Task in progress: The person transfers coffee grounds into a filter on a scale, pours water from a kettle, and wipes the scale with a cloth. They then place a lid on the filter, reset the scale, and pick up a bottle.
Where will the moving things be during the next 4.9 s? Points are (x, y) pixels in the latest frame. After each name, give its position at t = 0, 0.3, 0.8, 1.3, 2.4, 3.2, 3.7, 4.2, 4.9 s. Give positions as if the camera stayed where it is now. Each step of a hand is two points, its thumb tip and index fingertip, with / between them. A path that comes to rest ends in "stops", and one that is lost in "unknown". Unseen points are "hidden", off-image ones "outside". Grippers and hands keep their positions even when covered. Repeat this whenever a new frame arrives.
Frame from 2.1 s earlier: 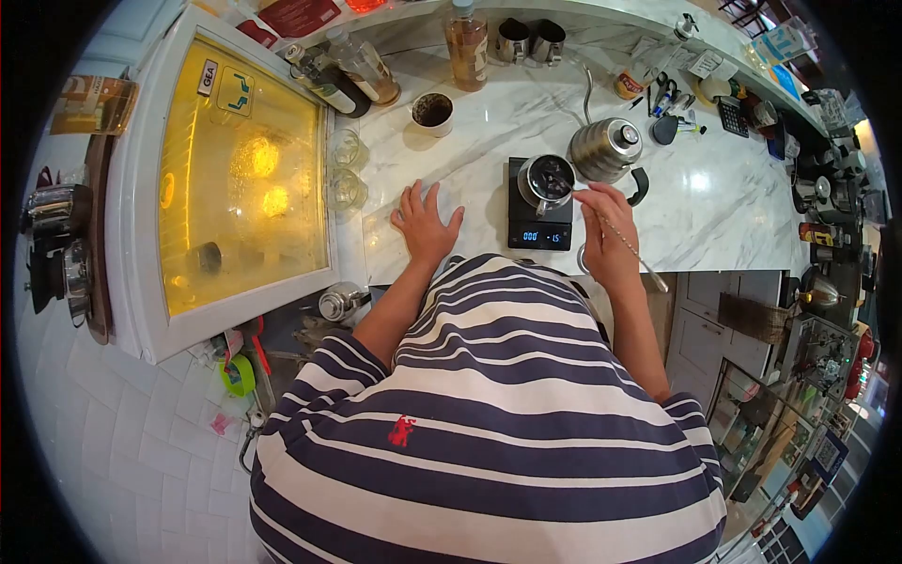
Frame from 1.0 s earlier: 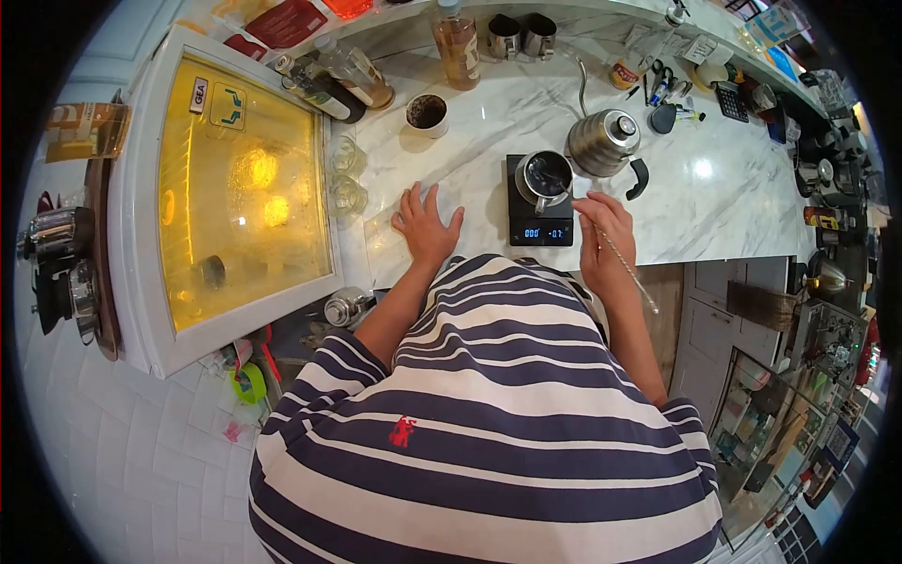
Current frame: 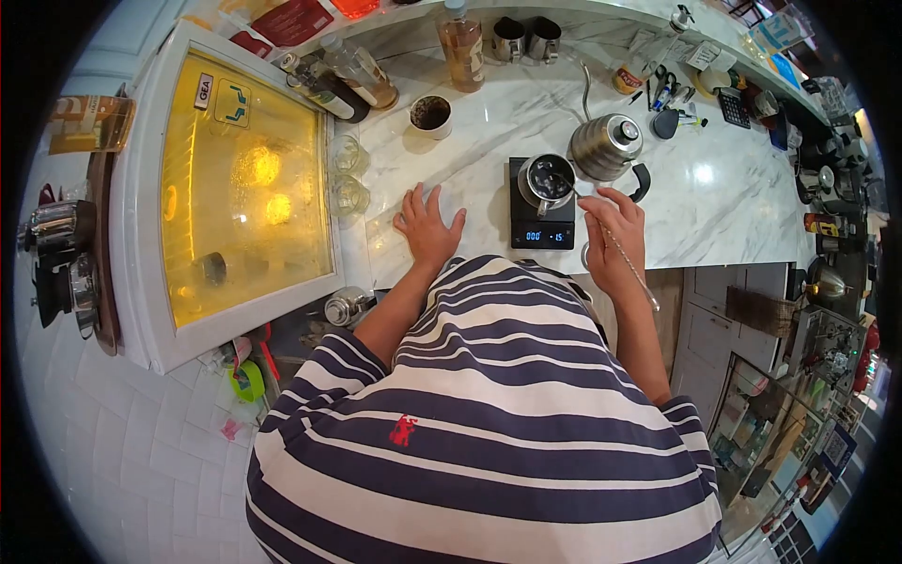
long metal bar spoon: (606, 231) (605, 231) (601, 235) (603, 227) (612, 223) (615, 223) (647, 231) (666, 108) (576, 42)
right hand: (584, 214)/(580, 203) (585, 213)/(580, 202) (579, 216)/(573, 207) (580, 206)/(575, 195) (590, 209)/(583, 199) (591, 207)/(584, 199) (615, 206)/(602, 196) (669, 107)/(652, 98) (560, 36)/(559, 34)

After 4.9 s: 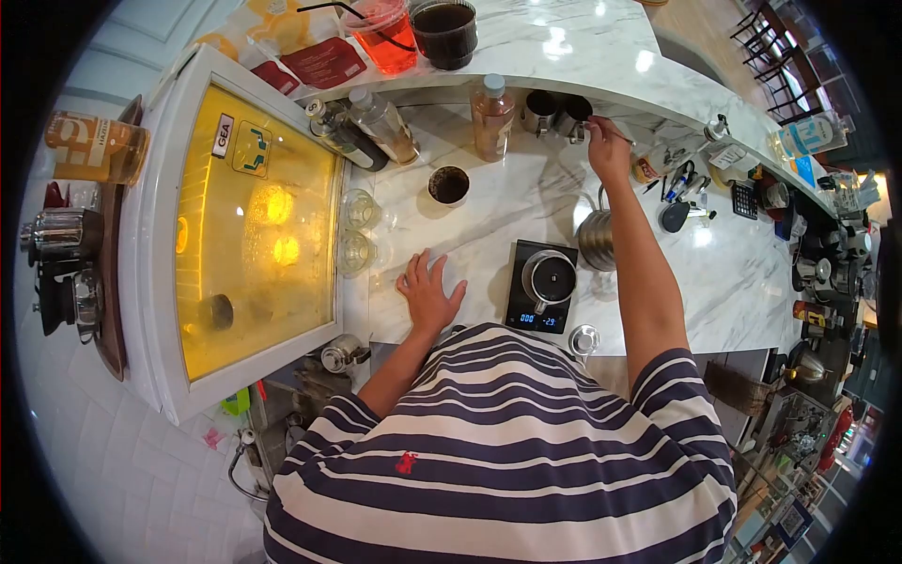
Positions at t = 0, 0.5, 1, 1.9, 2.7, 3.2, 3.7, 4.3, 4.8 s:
paper cup of coffee grounds: (450, 188) (450, 188) (449, 186) (459, 283) stops
round metal filter lid: (584, 340) (584, 340) (584, 340) (583, 333) (564, 273) (553, 272) stops
left hand: (462, 285)/(444, 256) (462, 283)/(444, 255) (473, 198)/(429, 161) (478, 319)/(434, 275) (475, 327)/(435, 289) (475, 328)/(436, 290) (502, 340)/(496, 302) (526, 333)/(507, 294) (516, 322)/(494, 298)
right hand: (591, 121)/(590, 117) (593, 154)/(604, 133) (606, 290)/(617, 276) (590, 343)/(587, 352) (579, 291)/(566, 299) (569, 292)/(562, 300) (551, 336)/(580, 291) (561, 337)/(576, 283) (564, 336)/(572, 291)

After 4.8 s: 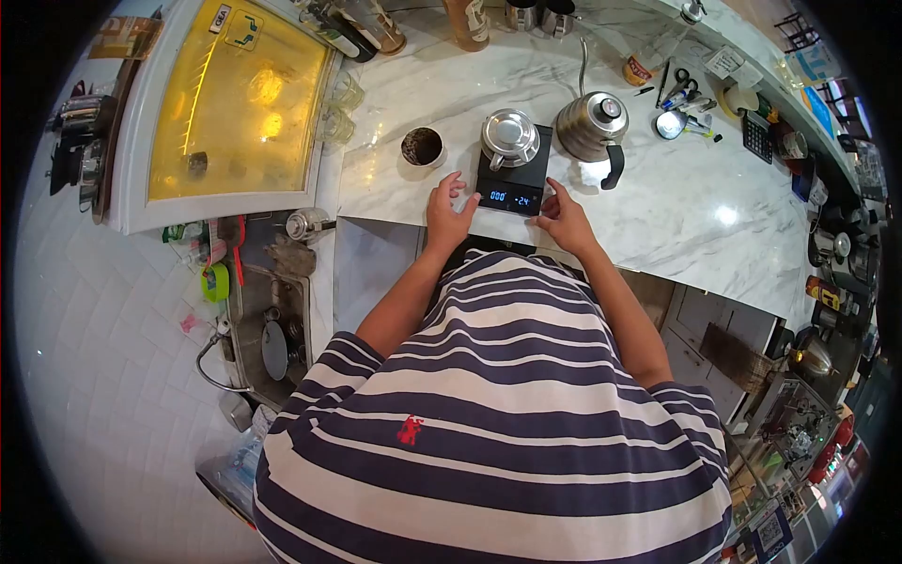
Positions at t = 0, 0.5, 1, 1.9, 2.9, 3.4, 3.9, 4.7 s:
round metal filter lid: (509, 133) (509, 133) (509, 133) (509, 133) (509, 133) (513, 134) (538, 131) (545, 128)
metal coffee filter on a cup: (509, 141) (509, 141) (509, 141) (509, 141) (509, 141) (511, 142) (534, 140) (541, 138)
left hand: (480, 199)/(458, 171) (484, 191)/(467, 171) (484, 190)/(464, 168) (483, 188)/(462, 166) (442, 192)/(430, 173) (434, 195)/(427, 172) (431, 197)/(427, 176) (427, 198)/(425, 177)
right hand: (533, 222)/(548, 178) (538, 213)/(543, 188) (541, 212)/(544, 189) (541, 209)/(545, 190) (496, 173)/(546, 108) (496, 168)/(548, 115) (509, 162)/(575, 118) (512, 159)/(580, 117)

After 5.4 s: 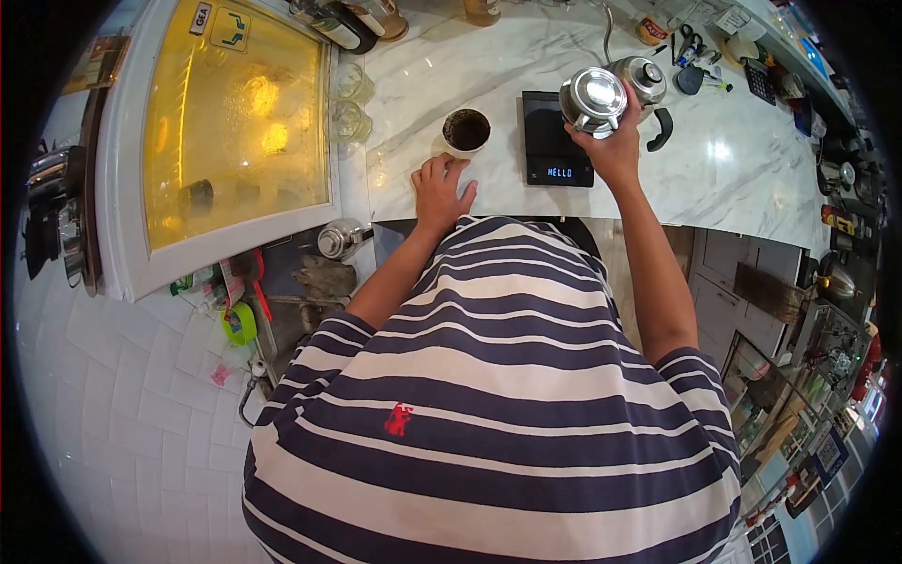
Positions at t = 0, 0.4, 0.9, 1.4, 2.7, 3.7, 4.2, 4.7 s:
steel gooseneck kettle: (640, 85) (640, 85) (640, 85) (640, 85) (640, 63) (627, 40) stops
clear glass bottle with pourer: (660, 21) (660, 21) (660, 21) (660, 21) (660, 21) (660, 21) (660, 21) (655, 3)
left hand: (473, 186)/(465, 163) (473, 186)/(466, 162) (474, 185)/(466, 163) (474, 186)/(466, 163) (498, 186)/(476, 168) (519, 196)/(490, 182) (517, 195)/(492, 181) (621, 213)/(599, 207)
right hand: (569, 128)/(624, 81) (559, 131)/(610, 86) (556, 134)/(605, 86) (597, 160)/(629, 119) (653, 83)/(652, 99) (677, 148)/(677, 147) (705, 64)/(703, 60) (677, 8)/outside

